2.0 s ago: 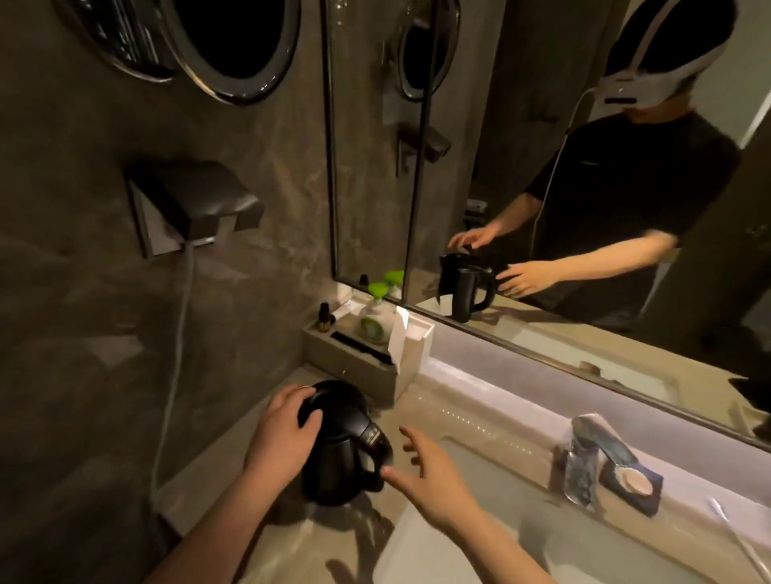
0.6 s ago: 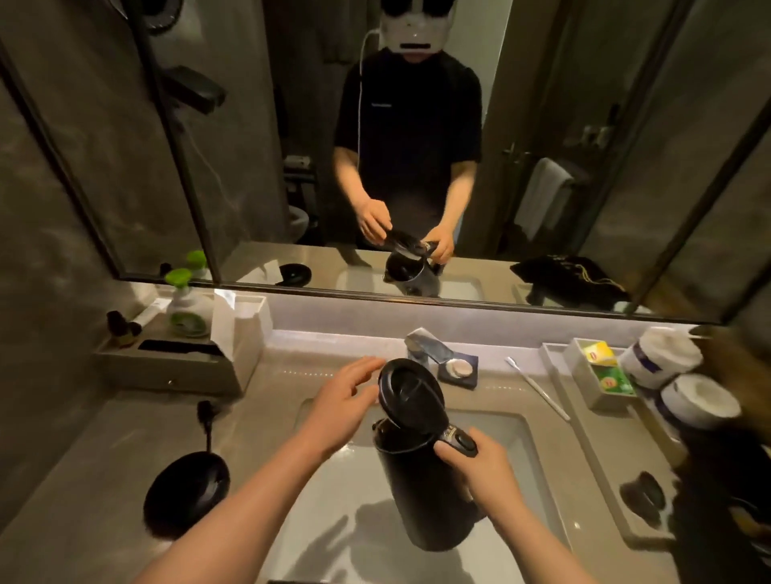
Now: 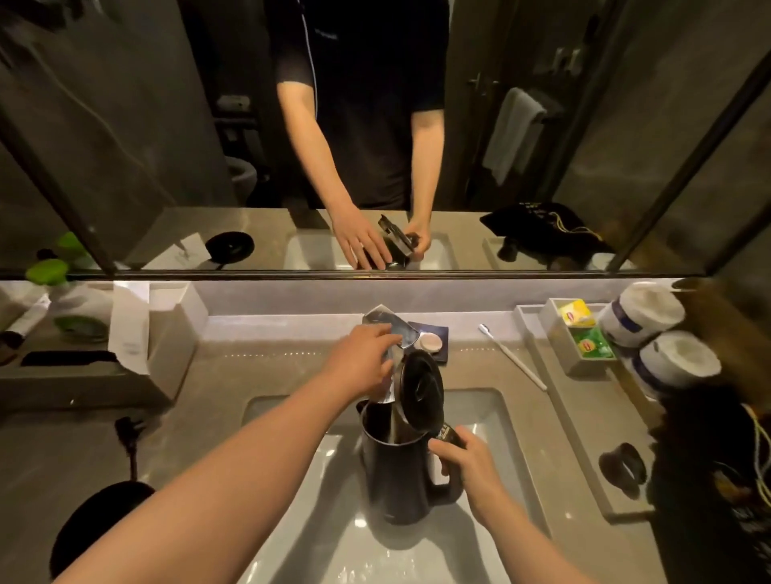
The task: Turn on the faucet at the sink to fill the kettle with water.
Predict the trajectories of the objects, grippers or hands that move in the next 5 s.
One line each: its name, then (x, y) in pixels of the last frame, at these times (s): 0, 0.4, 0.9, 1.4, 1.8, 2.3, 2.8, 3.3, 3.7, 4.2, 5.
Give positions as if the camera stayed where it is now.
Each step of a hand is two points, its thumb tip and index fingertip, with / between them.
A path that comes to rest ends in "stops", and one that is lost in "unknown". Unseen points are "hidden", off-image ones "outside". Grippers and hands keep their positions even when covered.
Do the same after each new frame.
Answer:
black electric kettle: (400, 460) (402, 448) (397, 444) (397, 447) stops
left hand: (393, 358)/(400, 334) (408, 345)/(406, 323) (395, 334)/(398, 324) (381, 350)/(395, 321) (379, 352)/(389, 318) (378, 353)/(390, 319) (376, 355)/(390, 320) stops
right hand: (428, 447)/(439, 451) (433, 436)/(438, 439) (428, 429)/(433, 433) (429, 431)/(431, 433) (428, 434)/(433, 435) (427, 435)/(432, 435) (424, 431)/(430, 433) (425, 435)/(430, 436) (424, 434)/(430, 434) (425, 435)/(433, 437) (426, 437)/(434, 439)

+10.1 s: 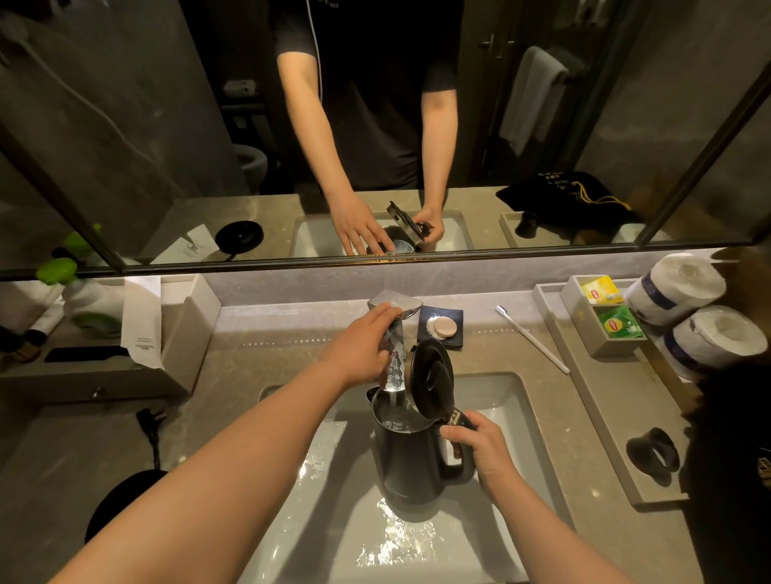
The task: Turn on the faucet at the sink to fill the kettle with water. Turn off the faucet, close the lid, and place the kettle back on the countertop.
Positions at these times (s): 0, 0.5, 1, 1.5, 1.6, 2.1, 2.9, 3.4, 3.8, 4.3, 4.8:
black electric kettle: (413, 446) (412, 444) (413, 444) (411, 444) (412, 444) (420, 456) (397, 481) (260, 520) (85, 545) (42, 531) (52, 526)
left hand: (384, 350)/(398, 305) (385, 340)/(398, 304) (382, 336)/(400, 303) (374, 339)/(401, 305) (374, 341)/(405, 308) (405, 337)/(415, 315) (343, 441)/(343, 399) (186, 480)/(200, 453) outside outside outside
right hand: (441, 434)/(447, 431) (441, 434)/(446, 432) (440, 435)/(448, 434) (440, 434)/(445, 433) (440, 434)/(446, 433) (451, 451)/(462, 448) (450, 478)/(453, 460) (322, 492)/(327, 468) (164, 498)/(173, 487) (111, 488)/(116, 473) (124, 491)/(133, 480)

